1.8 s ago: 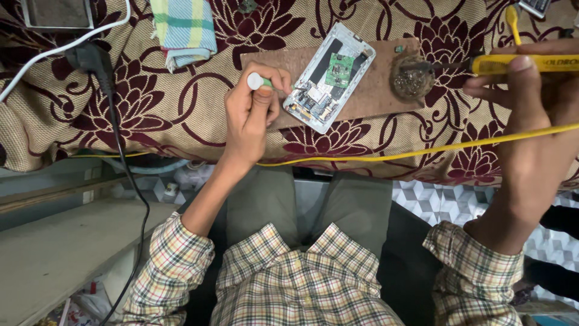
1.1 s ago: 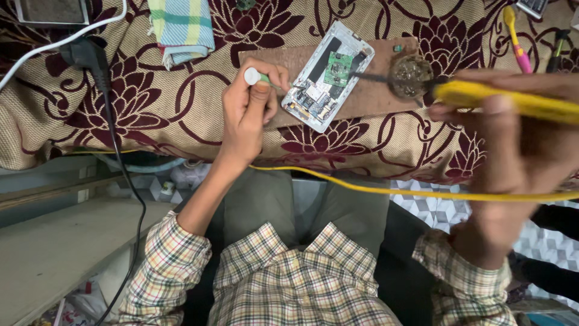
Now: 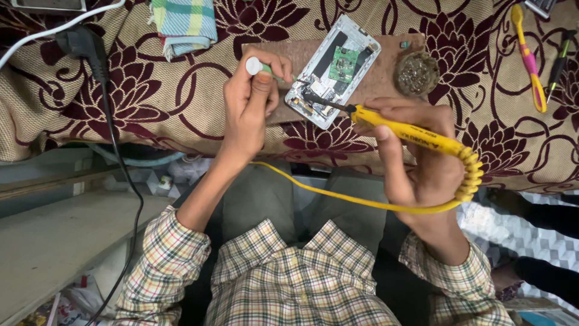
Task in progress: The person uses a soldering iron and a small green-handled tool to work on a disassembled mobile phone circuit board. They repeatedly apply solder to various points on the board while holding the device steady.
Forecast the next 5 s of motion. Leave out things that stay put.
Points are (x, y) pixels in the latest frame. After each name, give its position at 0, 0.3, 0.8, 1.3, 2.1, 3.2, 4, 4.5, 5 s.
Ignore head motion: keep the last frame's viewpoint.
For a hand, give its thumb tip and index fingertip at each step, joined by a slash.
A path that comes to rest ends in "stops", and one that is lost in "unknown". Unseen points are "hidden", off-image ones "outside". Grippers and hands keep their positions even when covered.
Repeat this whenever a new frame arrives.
yellow soldering iron: (394, 128) (399, 117) stops
right hand: (386, 129)/(393, 115) (389, 115)/(395, 110) (388, 117)/(392, 108) (390, 123)/(391, 116) (391, 122)/(400, 108) (388, 122)/(402, 112) stops

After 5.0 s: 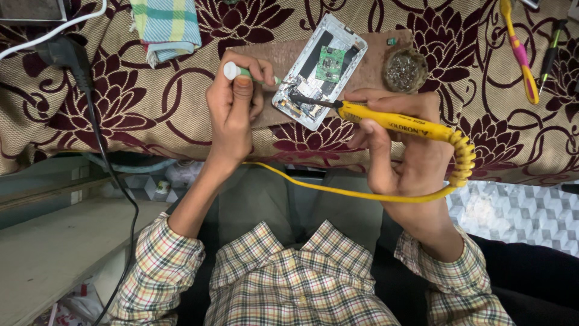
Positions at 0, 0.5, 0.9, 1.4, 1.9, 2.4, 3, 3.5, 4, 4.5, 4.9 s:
yellow soldering iron: (382, 119) (381, 119) (378, 129) (551, 72) (521, 65) (516, 70) (520, 62) (513, 61) stops
right hand: (366, 118)/(379, 111) (368, 120)/(379, 108) (363, 123)/(374, 109) (563, 84)/(536, 71) (526, 59)/(533, 52) (530, 73)/(523, 64) (529, 66)/(520, 55) (529, 70)/(520, 61) (529, 64)/(519, 51) (531, 69)/(519, 58) (528, 68)/(519, 57)

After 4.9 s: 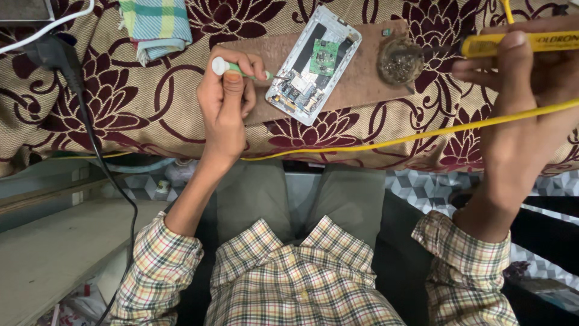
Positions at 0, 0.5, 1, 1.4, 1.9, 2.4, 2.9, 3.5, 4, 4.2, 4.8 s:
yellow soldering iron: (511, 44) (507, 50) (503, 40) (509, 72) (404, 117) (395, 121) (390, 122) (387, 119) stops
green screwdriver with white cap: (236, 69) (237, 68) (233, 68) (236, 68) (235, 70) (234, 70) (233, 69) (233, 70) (245, 79) (245, 81) (251, 86)
left hand: (232, 68)/(249, 72) (232, 69)/(248, 71) (229, 68)/(246, 70) (233, 66)/(249, 71) (229, 66)/(249, 71) (228, 67)/(247, 70) (229, 67)/(250, 70) (227, 68)/(246, 70) (241, 78)/(261, 81) (241, 79)/(259, 85) (249, 84)/(264, 91)
right hand: (523, 54)/(514, 43) (520, 59)/(509, 46) (514, 63)/(503, 46) (537, 113)/(494, 63) (396, 105)/(398, 96) (386, 116)/(391, 104) (382, 119)/(387, 107) (372, 117)/(381, 104) (375, 118)/(382, 103) (372, 118)/(377, 108) (375, 118)/(380, 107)

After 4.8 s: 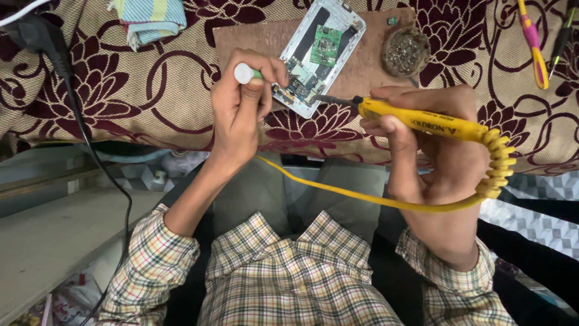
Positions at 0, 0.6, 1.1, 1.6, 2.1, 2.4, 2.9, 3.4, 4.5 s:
yellow soldering iron: (406, 117) (407, 117) (403, 115) (407, 114) (406, 114) (411, 112) (405, 116) (404, 115) (437, 108)
left hand: (256, 74)/(270, 81) (268, 75)/(277, 82) (257, 70)/(270, 78) stops
right hand: (391, 116)/(398, 105) (391, 117)/(396, 103) (390, 114)/(396, 100) (386, 111)/(399, 100) (387, 111)/(399, 100) (391, 104)/(402, 96) (386, 115)/(396, 99) (382, 115)/(397, 99) (431, 108)/(436, 91)

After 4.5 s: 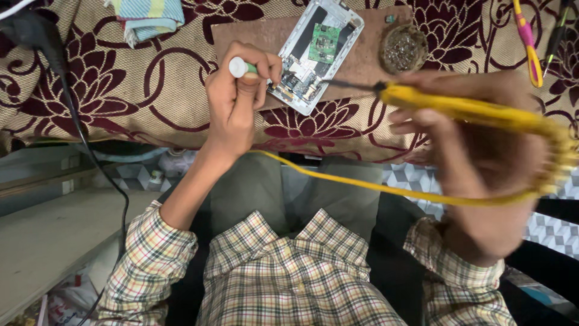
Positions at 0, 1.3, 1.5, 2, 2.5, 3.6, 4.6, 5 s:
yellow soldering iron: (439, 103) (515, 46) (526, 38) (518, 45) (523, 39) (532, 63) (421, 111) (415, 121)
right hand: (433, 103)/(438, 87) (534, 66)/(512, 53) (538, 60)/(515, 49) (536, 59)/(512, 48) (540, 67)/(518, 52) (552, 91)/(525, 70) (416, 108)/(422, 99) (406, 123)/(408, 114)

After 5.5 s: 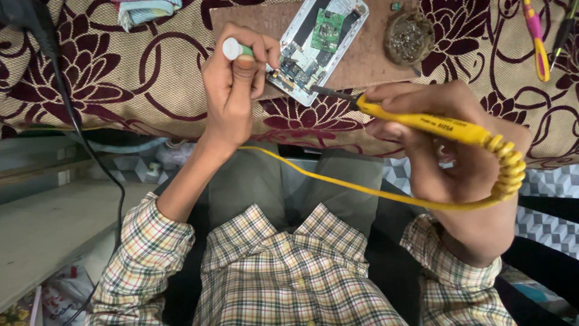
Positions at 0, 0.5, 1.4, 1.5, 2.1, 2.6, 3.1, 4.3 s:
yellow soldering iron: (409, 119) (413, 114) (417, 107) (417, 107) (412, 110) (414, 110) (414, 109) (419, 112)
green screwdriver with white cap: (247, 53) (247, 52) (245, 52) (245, 52) (243, 49) (231, 46) (229, 41) (249, 55)
left hand: (246, 53)/(260, 60) (246, 53)/(260, 60) (243, 54)/(259, 58) (243, 53)/(259, 58) (243, 51)/(260, 52) (231, 48)/(248, 47) (226, 43)/(241, 46) (248, 57)/(262, 61)
right hand: (397, 119)/(394, 107) (398, 112)/(403, 107) (403, 107)/(412, 97) (404, 108)/(411, 97) (398, 113)/(405, 100) (396, 110)/(407, 97) (397, 109)/(406, 96) (405, 117)/(410, 101)

